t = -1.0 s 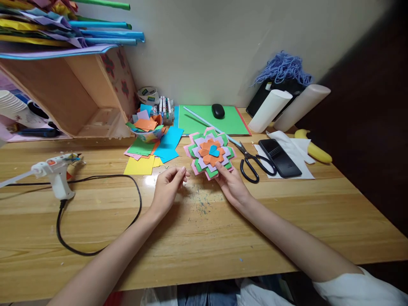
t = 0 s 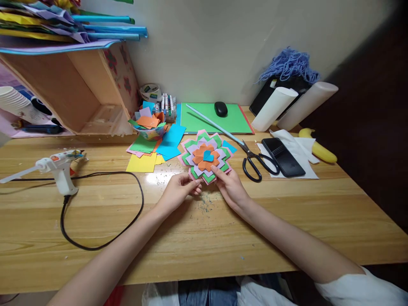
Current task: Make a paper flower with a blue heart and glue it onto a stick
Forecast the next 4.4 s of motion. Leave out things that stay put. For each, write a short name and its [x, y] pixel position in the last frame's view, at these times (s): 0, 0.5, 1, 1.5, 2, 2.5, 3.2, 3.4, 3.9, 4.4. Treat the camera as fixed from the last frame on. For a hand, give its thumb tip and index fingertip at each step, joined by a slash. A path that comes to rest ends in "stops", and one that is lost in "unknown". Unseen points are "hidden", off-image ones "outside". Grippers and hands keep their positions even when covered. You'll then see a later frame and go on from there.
layered paper flower with blue heart: [205, 156] [216, 149] [216, 150] [272, 140] [251, 156] [199, 168] stops
left hand: [205, 181]/[202, 185] [201, 179]/[196, 183] [196, 170]/[192, 176] [186, 169]/[188, 174] [184, 166]/[183, 168] [147, 146]/[154, 144] [145, 149]/[156, 146] [134, 145]/[153, 140] [120, 140]/[148, 136] [127, 140]/[153, 136]
right hand: [213, 166]/[212, 158] [224, 158]/[223, 149] [223, 157]/[222, 149] [252, 159]/[250, 162] [252, 168]/[240, 174] unknown

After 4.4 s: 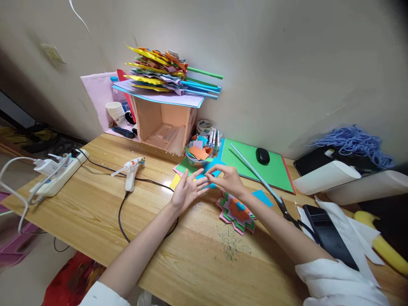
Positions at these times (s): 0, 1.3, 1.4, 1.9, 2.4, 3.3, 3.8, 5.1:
left hand: [189, 169]/[206, 169] [198, 184]/[206, 180] [199, 185]/[206, 180] [197, 183]/[202, 179] [201, 147]/[204, 145] [211, 149]/[213, 150] [211, 149]/[215, 147] [195, 168]/[198, 162]
right hand: [209, 174]/[208, 175] [200, 148]/[199, 149] [200, 150]/[200, 149] [203, 149]/[201, 146] [208, 144]/[205, 145] [211, 148]/[212, 150] [215, 149]/[210, 150] [242, 207]/[242, 192]

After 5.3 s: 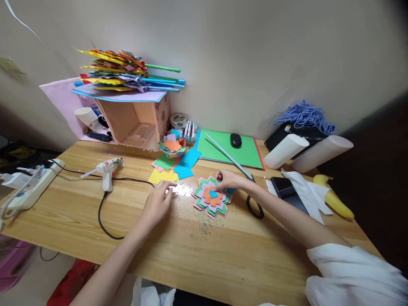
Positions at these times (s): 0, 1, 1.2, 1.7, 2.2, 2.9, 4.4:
layered paper flower with blue heart: [212, 197] [109, 206] [89, 223] [73, 228] [78, 220] [78, 229] [85, 221]
white hot glue gun: [107, 171] [107, 171] [107, 171] [117, 170] [119, 188] [117, 186] [122, 186]
left hand: [172, 188]/[177, 186] [108, 215]/[110, 206] [88, 231]/[89, 226] [63, 236]/[70, 233] [69, 219]/[75, 226] [71, 225]/[77, 231] [71, 218]/[77, 232]
right hand: [214, 192]/[216, 180] [137, 203]/[137, 195] [122, 182]/[128, 178] [115, 177]/[118, 176] [124, 195]/[129, 204] [122, 189]/[129, 200] [126, 191]/[131, 205]

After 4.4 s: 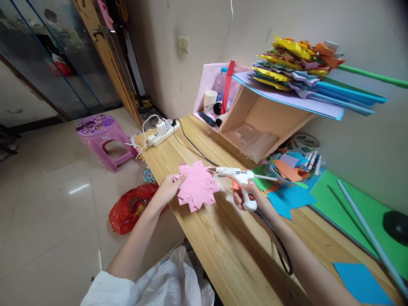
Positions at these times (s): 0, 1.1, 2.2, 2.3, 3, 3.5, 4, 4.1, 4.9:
left hand: [190, 175]/[184, 186] [193, 176]/[188, 186] [196, 176]/[190, 184] [197, 176]/[191, 185] [198, 176]/[193, 184] [197, 176]/[193, 184] [197, 176]/[192, 185] stops
right hand: [236, 186]/[235, 201] [244, 183]/[243, 200] [244, 191]/[246, 211] [242, 191]/[248, 214] [242, 184]/[247, 205] [244, 179]/[245, 198] [241, 181]/[246, 203] [241, 182]/[245, 202] [237, 186]/[244, 207]

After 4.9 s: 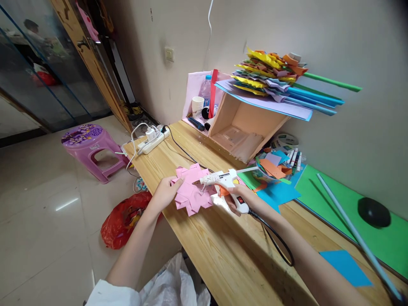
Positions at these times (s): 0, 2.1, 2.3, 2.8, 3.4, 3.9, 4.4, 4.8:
layered paper flower with blue heart: [193, 188] [254, 237] [322, 267] [377, 284] [309, 239] [259, 200] [241, 191] [203, 183]
white hot glue gun: [226, 184] [215, 158] stops
left hand: [188, 179]/[181, 189] [225, 224]/[244, 241] [280, 238]/[319, 260] [344, 268]/[333, 263] [304, 235]/[293, 226] [256, 197]/[249, 185] [230, 191]/[231, 182] [203, 182]/[205, 178]

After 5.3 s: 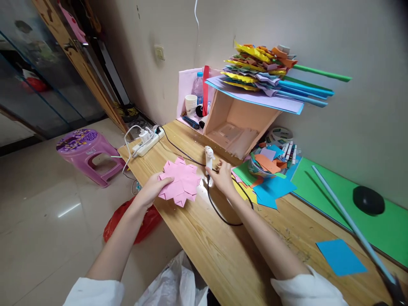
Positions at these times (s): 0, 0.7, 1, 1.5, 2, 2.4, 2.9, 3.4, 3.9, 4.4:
layered paper flower with blue heart: [179, 181] [186, 170] [193, 170] [190, 173] [190, 178] [190, 178] [187, 175] [186, 172] [193, 180] [191, 178]
white hot glue gun: [209, 162] [267, 167] [302, 195] [251, 189] [218, 188] [218, 186] [222, 192] [224, 199] [222, 184] [221, 188]
left hand: [176, 178]/[173, 180] [179, 188]/[187, 178] [188, 195]/[197, 184] [186, 168]/[187, 167] [184, 168]/[185, 172] [185, 168]/[185, 174] [182, 164]/[180, 172] [179, 160]/[179, 166] [187, 167]/[187, 173] [185, 166]/[186, 171]
right hand: [209, 168]/[218, 161] [253, 179]/[250, 179] [279, 204]/[274, 204] [241, 204]/[237, 202] [215, 201]/[216, 208] [215, 199]/[218, 208] [219, 204]/[219, 210] [222, 213]/[227, 223] [220, 197]/[225, 207] [220, 201]/[230, 213]

